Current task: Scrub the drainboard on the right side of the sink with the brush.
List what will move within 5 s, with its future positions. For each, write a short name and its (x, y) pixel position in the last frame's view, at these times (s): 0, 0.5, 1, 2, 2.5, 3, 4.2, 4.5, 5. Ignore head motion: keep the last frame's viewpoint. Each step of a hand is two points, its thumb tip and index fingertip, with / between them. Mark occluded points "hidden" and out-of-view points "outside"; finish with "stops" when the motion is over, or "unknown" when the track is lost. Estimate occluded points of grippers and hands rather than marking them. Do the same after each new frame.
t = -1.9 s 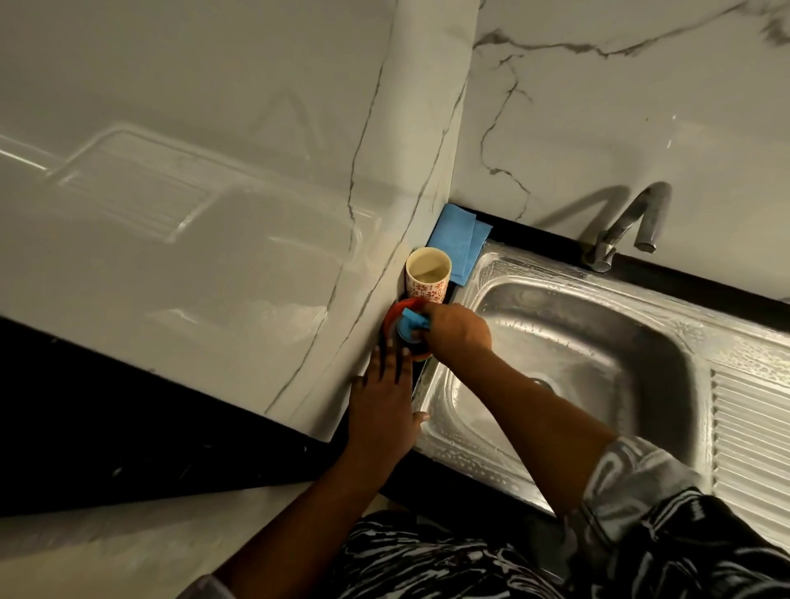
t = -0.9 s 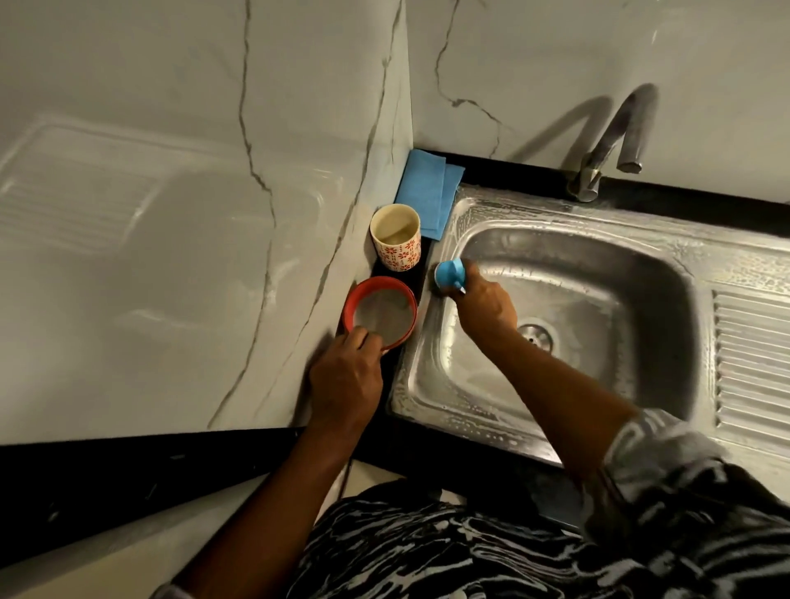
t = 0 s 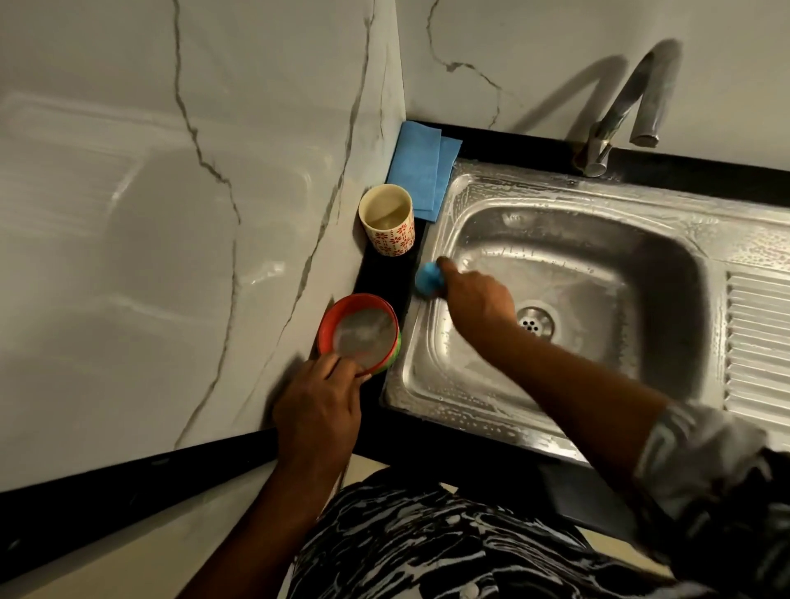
blue dish brush: (433, 280) (431, 301) (433, 298) (456, 166) (454, 165) (454, 204) (430, 321) (438, 272) (439, 280)
red and green soap tub: (359, 333) (365, 333) (373, 317) (372, 315) (372, 314) (372, 313) (376, 312) (377, 307) (377, 305)
left hand: (354, 380)/(348, 380) (362, 375)/(359, 374) (366, 363)/(368, 354) (400, 360)/(377, 334) (404, 367)/(381, 343) (416, 370)/(390, 344) (409, 336)/(393, 284) (398, 333)/(387, 292) (408, 344)/(386, 300)
right hand: (449, 287)/(446, 257) (447, 305)/(441, 279) (452, 303)/(443, 273) (466, 168)/(474, 169) (462, 174)/(474, 165) (465, 208)/(471, 197) (443, 328)/(442, 302) (457, 278)/(456, 258) (458, 286)/(456, 262)

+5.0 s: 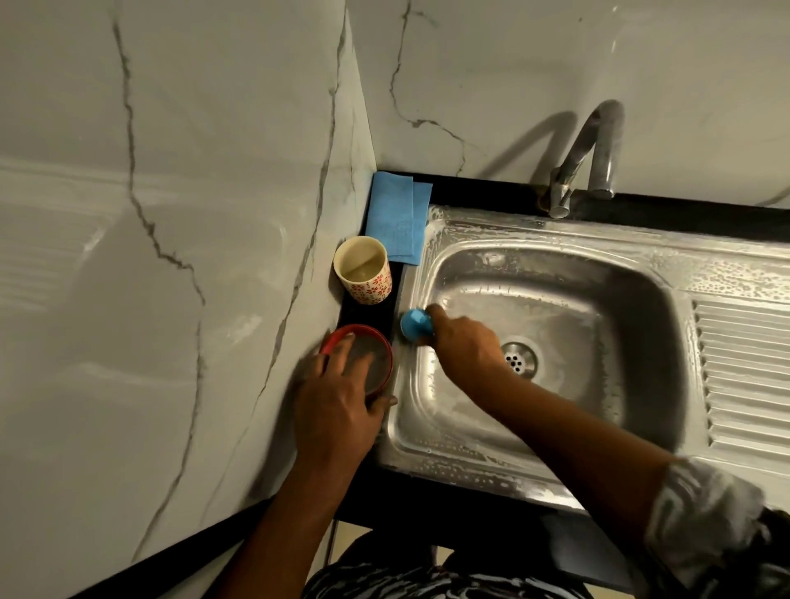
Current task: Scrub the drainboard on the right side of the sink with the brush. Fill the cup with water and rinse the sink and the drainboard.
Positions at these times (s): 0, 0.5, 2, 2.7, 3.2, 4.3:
blue dish brush: (418, 327) (497, 223) (482, 370) (355, 420) (351, 414) (328, 406)
left hand: (391, 398)/(366, 353) (424, 408)/(397, 372) (357, 408)/(355, 385) (311, 536)/(313, 502) (333, 518)/(335, 481) (469, 421)/(438, 357)
right hand: (438, 332)/(434, 308) (511, 233)/(518, 220) (490, 395)/(498, 382) (343, 452)/(371, 441) (337, 456)/(363, 440) (469, 386)/(481, 352)

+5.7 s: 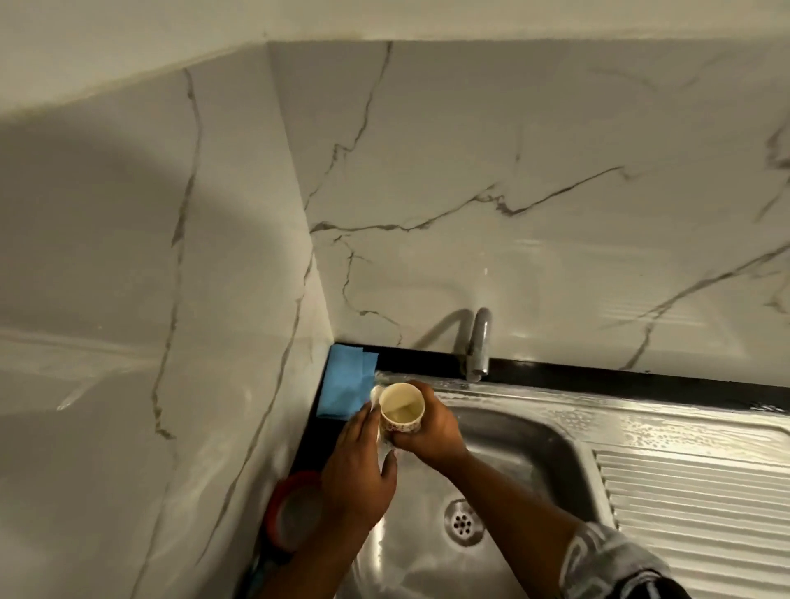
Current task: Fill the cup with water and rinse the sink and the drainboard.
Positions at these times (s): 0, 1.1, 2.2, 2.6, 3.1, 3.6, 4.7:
cream cup with red pattern: (401, 409) (485, 400) (474, 404) stops
chrome tap handle: (473, 372) (464, 366) (449, 379) (450, 378) (460, 373) stops
left hand: (392, 453)/(374, 408) (491, 365)/(478, 372) (453, 377)/(452, 379) (452, 375)/(449, 377) (438, 407)/(443, 408) (441, 417)/(428, 393) (428, 418)/(424, 392)
right hand: (386, 434)/(404, 392) (470, 423)/(490, 375) (459, 426)/(478, 378) (456, 429)/(479, 381) (454, 431)/(483, 381) (452, 430)/(484, 382) (453, 433)/(476, 390)

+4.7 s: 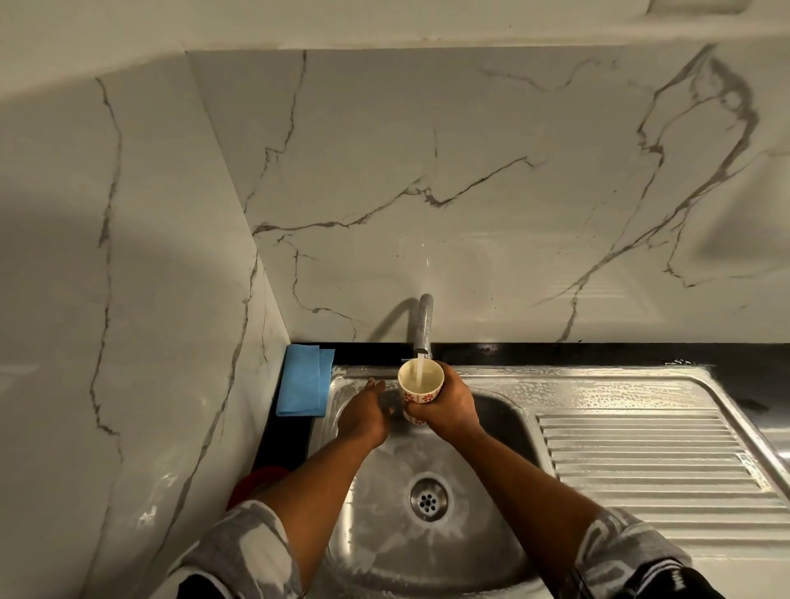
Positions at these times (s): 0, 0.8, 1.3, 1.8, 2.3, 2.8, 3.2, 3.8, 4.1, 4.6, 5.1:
cream cup with red pattern: (421, 383) (415, 383) (417, 383) (417, 380) (418, 380) (424, 388) (475, 431) (704, 531) outside outside outside
left hand: (384, 403)/(380, 379) (379, 404)/(373, 382) (378, 404)/(371, 382) (377, 405)/(370, 381) (381, 410)/(373, 384) (387, 416)/(387, 397) (433, 453)/(425, 421) (594, 550)/(569, 500) outside/(695, 553) outside outside
right hand: (404, 411)/(424, 370) (398, 411)/(420, 369) (399, 410)/(420, 368) (399, 409)/(420, 367) (400, 409)/(422, 368) (405, 416)/(428, 375) (452, 457)/(478, 413) (682, 566)/(702, 511) outside outside outside

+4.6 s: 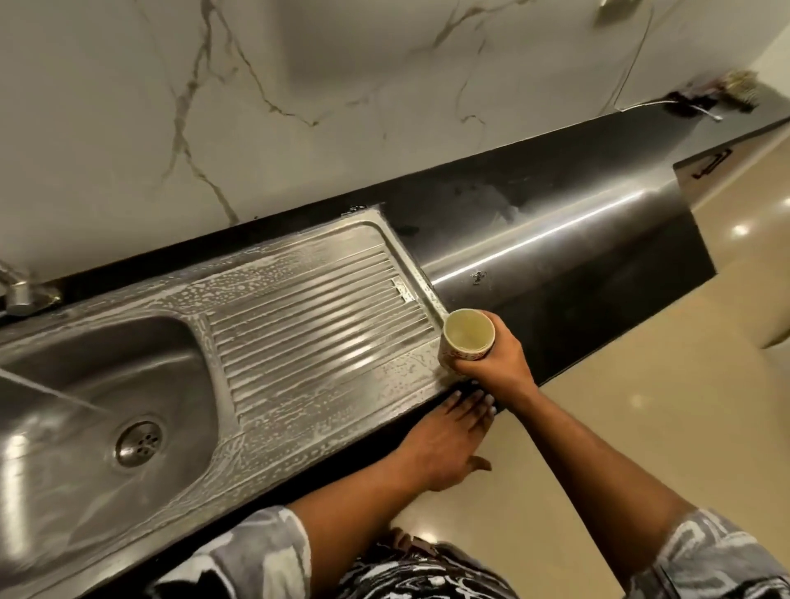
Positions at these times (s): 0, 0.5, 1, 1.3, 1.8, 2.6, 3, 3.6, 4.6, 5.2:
cream cup with red pattern: (467, 338) (455, 326) (448, 310) (455, 313) (459, 298) (444, 310) (458, 294) (467, 290) (447, 311) (432, 314)
left hand: (491, 458)/(490, 402) (496, 390)/(469, 361) (491, 377)/(455, 348) (449, 351)/(414, 329) (482, 349)/(436, 332) (448, 345)/(407, 322) (489, 343)/(435, 321) (424, 326)/(390, 307) (412, 344)/(374, 323) (402, 342)/(363, 320)
right hand: (452, 367)/(468, 319) (457, 356)/(446, 306) (456, 339)/(436, 293) (462, 343)/(442, 296) (462, 328)/(449, 282) (454, 339)/(434, 293) (463, 324)/(446, 280) (471, 318)/(455, 275) (453, 337)/(441, 293) (438, 342)/(429, 297)

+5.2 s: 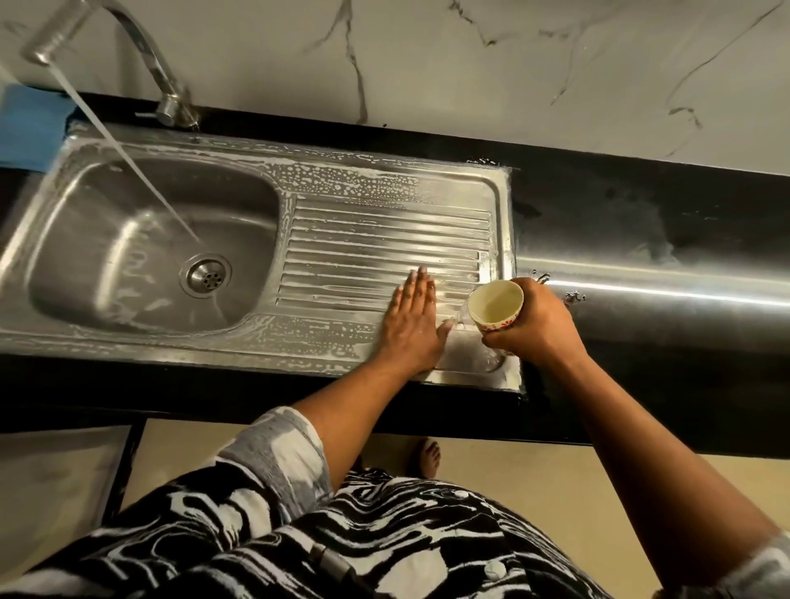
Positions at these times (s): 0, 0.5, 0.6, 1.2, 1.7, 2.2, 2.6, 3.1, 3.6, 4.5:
cream cup with red pattern: (496, 309) (506, 307) (506, 307) (469, 289) (452, 313) (496, 310) (544, 352) (430, 363) (399, 346) (468, 342)
left hand: (451, 318)/(427, 277) (467, 330)/(452, 281) (464, 323)/(446, 277) (390, 292)/(361, 251) (407, 311)/(381, 271) (444, 330)/(424, 284) (508, 401)/(485, 347) (354, 330)/(311, 293) (285, 327)/(260, 292) (413, 418)/(415, 364)
right hand: (484, 339)/(504, 290) (484, 334)/(511, 286) (483, 334)/(512, 286) (451, 319)/(478, 275) (444, 347)/(464, 292) (478, 344)/(496, 291) (534, 389)/(544, 331) (428, 403)/(439, 330) (379, 380)/(404, 320) (444, 378)/(476, 319)

